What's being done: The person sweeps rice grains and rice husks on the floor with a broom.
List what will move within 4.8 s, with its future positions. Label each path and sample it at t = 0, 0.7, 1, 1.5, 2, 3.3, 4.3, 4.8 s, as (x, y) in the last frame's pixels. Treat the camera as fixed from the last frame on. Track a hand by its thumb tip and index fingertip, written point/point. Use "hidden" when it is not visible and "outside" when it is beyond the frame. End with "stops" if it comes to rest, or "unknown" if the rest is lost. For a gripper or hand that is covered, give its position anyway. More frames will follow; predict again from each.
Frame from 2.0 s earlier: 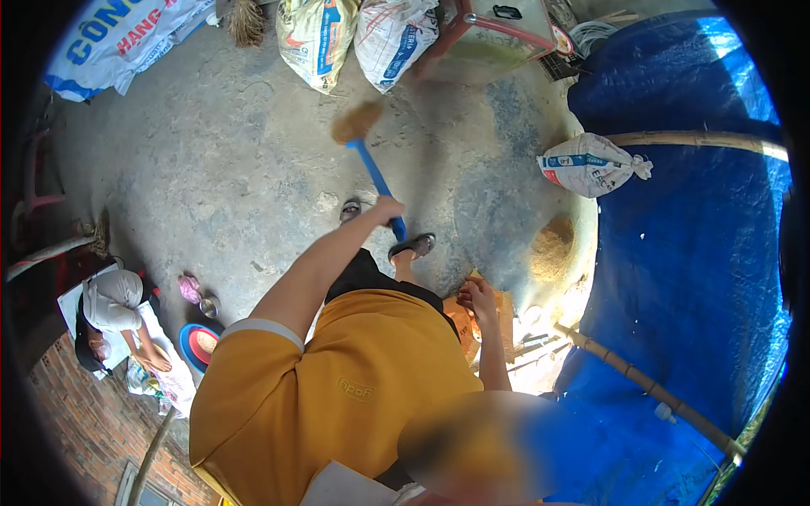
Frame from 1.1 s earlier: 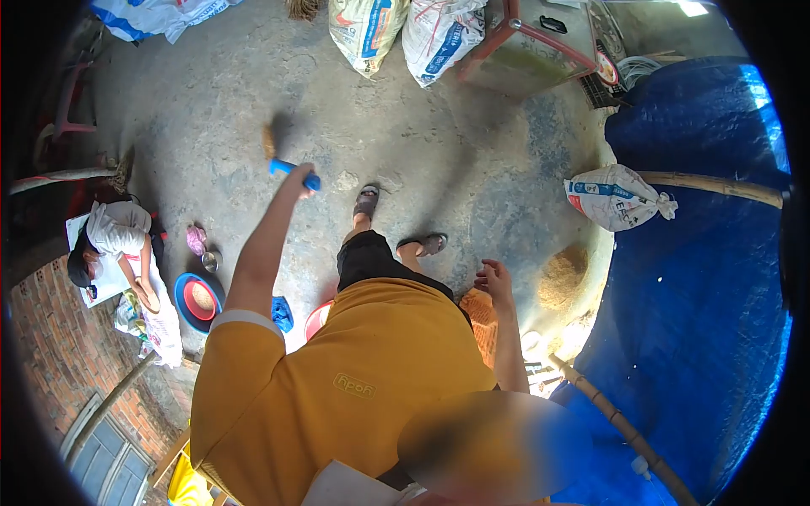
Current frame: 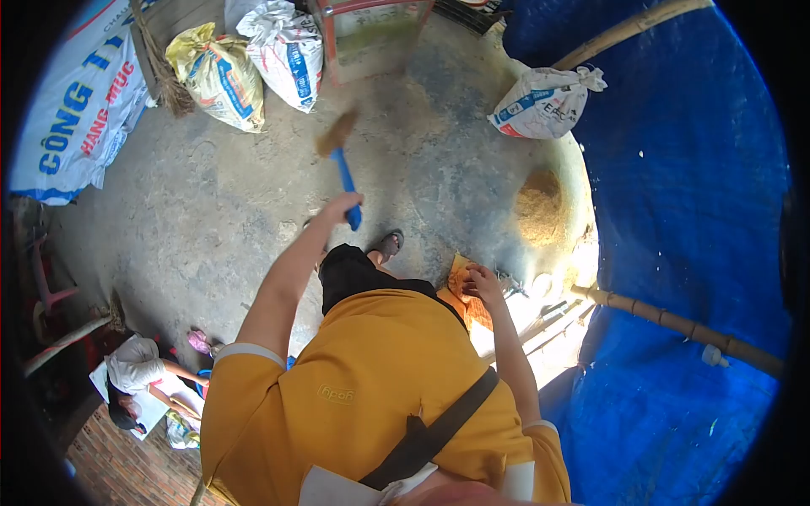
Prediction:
blue-handled straw broom: (343, 168) (348, 122) (374, 113) (419, 51) (468, 91) (510, 51) (527, 93) (472, 86)
left hand: (362, 202)/(359, 203) (338, 160)/(336, 164) (382, 141)/(377, 147) (388, 73)/(385, 75) (437, 94)/(432, 97) (485, 40)/(475, 39) (491, 87)/(485, 89) (474, 109)/(468, 117)
right hand: (473, 270)/(468, 268) (485, 246)/(479, 244) (495, 231)/(490, 230) (498, 168)/(493, 171) (510, 169)/(505, 173) (544, 226)/(539, 229) (529, 140)/(519, 141) (471, 98)/(461, 105)

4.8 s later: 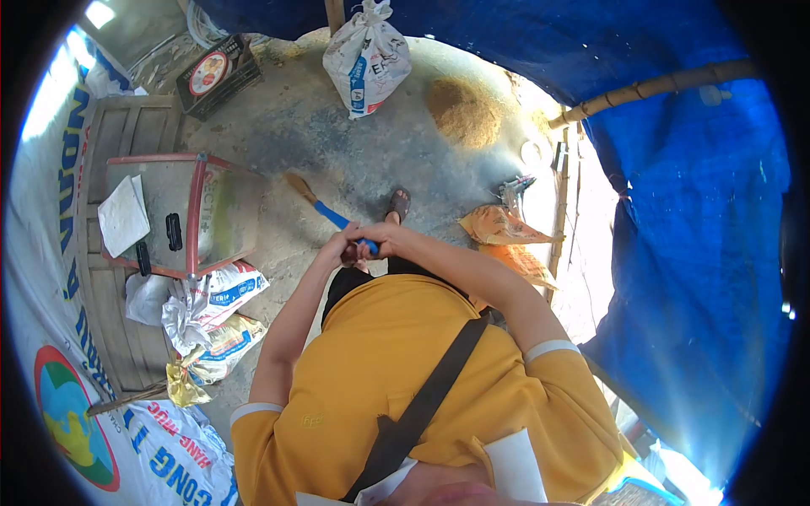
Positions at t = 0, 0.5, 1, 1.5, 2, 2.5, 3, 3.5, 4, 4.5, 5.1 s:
blue-handled straw broom: (332, 216) (473, 184) (473, 255) (528, 176) (533, 155) (541, 165) (551, 141) (526, 127) (502, 166) (476, 156) (364, 358)
left hand: (356, 224)/(362, 236) (324, 245)/(327, 245) (316, 255)/(318, 255) (327, 247)/(327, 250) (365, 175)/(363, 179) (360, 186)/(360, 189) (370, 181)/(369, 184) (363, 200)/(363, 203) (353, 230)/(354, 231) (352, 312)/(353, 311) (383, 365)/(385, 365)
right hand: (347, 236)/(350, 247) (474, 221)/(477, 226) (493, 266)/(490, 269) (535, 214)/(526, 214) (542, 182)/(542, 186) (531, 167)/(533, 171) (553, 173)/(551, 177) (546, 143)/(543, 145) (527, 167)/(519, 170) (500, 178)/(500, 182) (380, 341)/(384, 344)

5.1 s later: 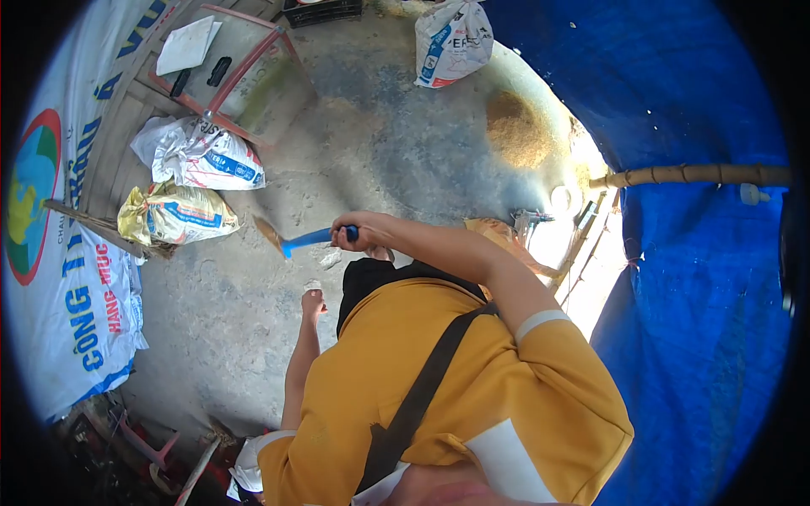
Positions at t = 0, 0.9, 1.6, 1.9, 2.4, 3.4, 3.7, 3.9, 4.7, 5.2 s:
blue-handled straw broom: (304, 239) (510, 207) (523, 240) (551, 236) (305, 362) (378, 313) (324, 355) (284, 382) (259, 347) (215, 347)
left hand: (320, 291)/(322, 293) (375, 288)/(377, 287) (371, 311)/(374, 314) (366, 312)/(365, 308) (335, 337)/(342, 334) (368, 329)/(377, 326) (336, 378)/(341, 379) (305, 379)/(308, 380) (280, 382)/(282, 386) (237, 340)/(238, 343)
right hand: (329, 231)/(331, 237) (531, 252)/(531, 256) (576, 249)/(565, 255) (519, 254)/(524, 260) (347, 371)/(350, 376) (451, 263)/(446, 265) (444, 256)/(438, 257) (442, 262)/(436, 263) (349, 297)/(347, 295) (366, 293)/(364, 291)

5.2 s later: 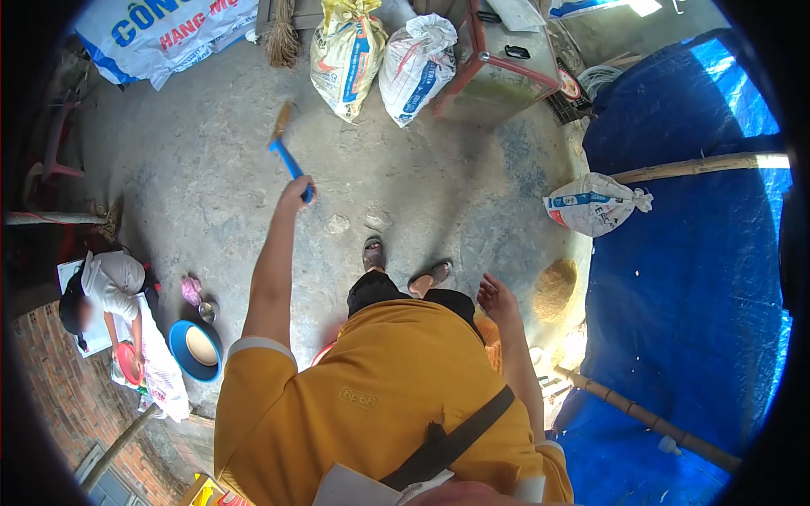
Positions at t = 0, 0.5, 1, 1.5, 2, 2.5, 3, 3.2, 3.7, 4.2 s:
blue-handled straw broom: (286, 157) (465, 209) (475, 162) (549, 216) (536, 173) (587, 148) (577, 127) (587, 153) (578, 123) (611, 215)
left hand: (312, 180)/(309, 183) (425, 230)/(420, 231) (483, 194)/(480, 196) (513, 220)/(508, 221) (535, 206)/(533, 206) (564, 145)/(560, 145) (570, 146)/(570, 145) (569, 145)/(566, 146) (563, 135)/(561, 135) (597, 196)/(596, 193)
right hand: (494, 278)/(486, 275) (516, 257)/(509, 253) (553, 274)/(548, 273) (570, 260)/(563, 257) (574, 281)/(569, 279) (592, 228)/(587, 226) (594, 237)/(588, 235) (590, 240)/(586, 238) (599, 235)/(597, 231) (591, 204)/(583, 203)

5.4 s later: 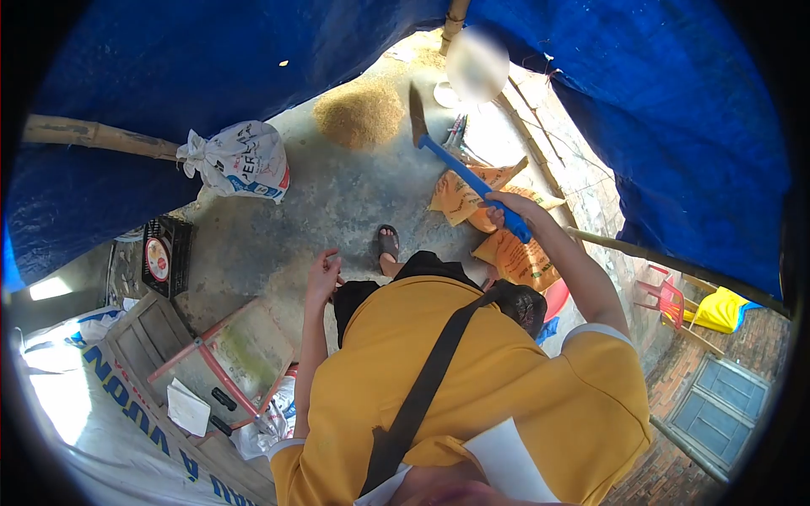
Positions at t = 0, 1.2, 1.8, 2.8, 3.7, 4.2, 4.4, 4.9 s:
blue-handled straw broom: (451, 161) (416, 198) (412, 278) (424, 346) (324, 428) (307, 455) (302, 452) (266, 430)
left hand: (339, 260)/(337, 252) (327, 269)/(323, 258) (285, 359)/(289, 360) (329, 387)/(328, 383) (342, 422)/(323, 418) (303, 450)/(300, 446) (288, 447)/(288, 442) (246, 430)/(247, 422)
right hand: (486, 200)/(482, 209) (412, 199)/(414, 203) (414, 287)/(419, 288) (439, 339)/(438, 343) (326, 430)/(331, 433) (312, 462)/(310, 461) (327, 452)/(324, 452) (340, 451)/(337, 448)

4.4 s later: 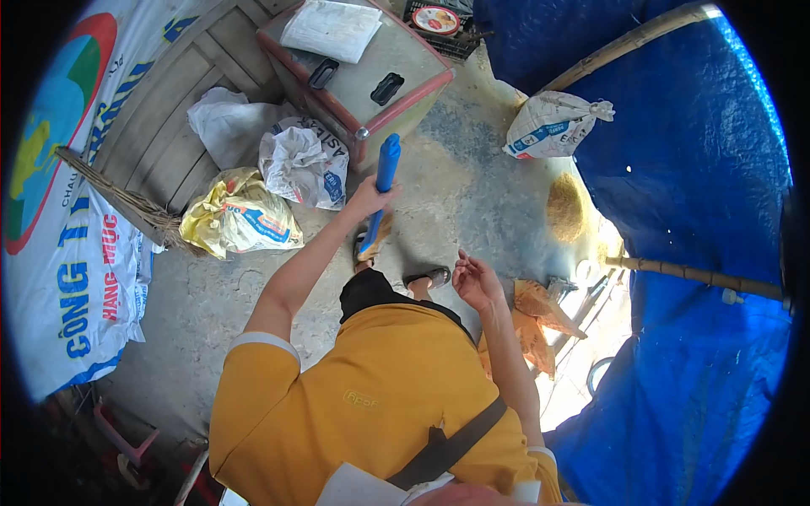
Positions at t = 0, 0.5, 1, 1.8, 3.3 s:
blue-handled straw broom: (380, 209) (418, 156) (463, 153) (518, 63) (467, 45)
left hand: (400, 189)/(395, 187) (426, 127)/(422, 127) (466, 128)/(458, 128) (504, 41)/(497, 45) (455, 37)/(439, 30)
right hand: (471, 258)/(462, 253) (486, 275)/(478, 269) (517, 263)/(512, 257) (571, 197)/(566, 193) (573, 144)/(568, 141)

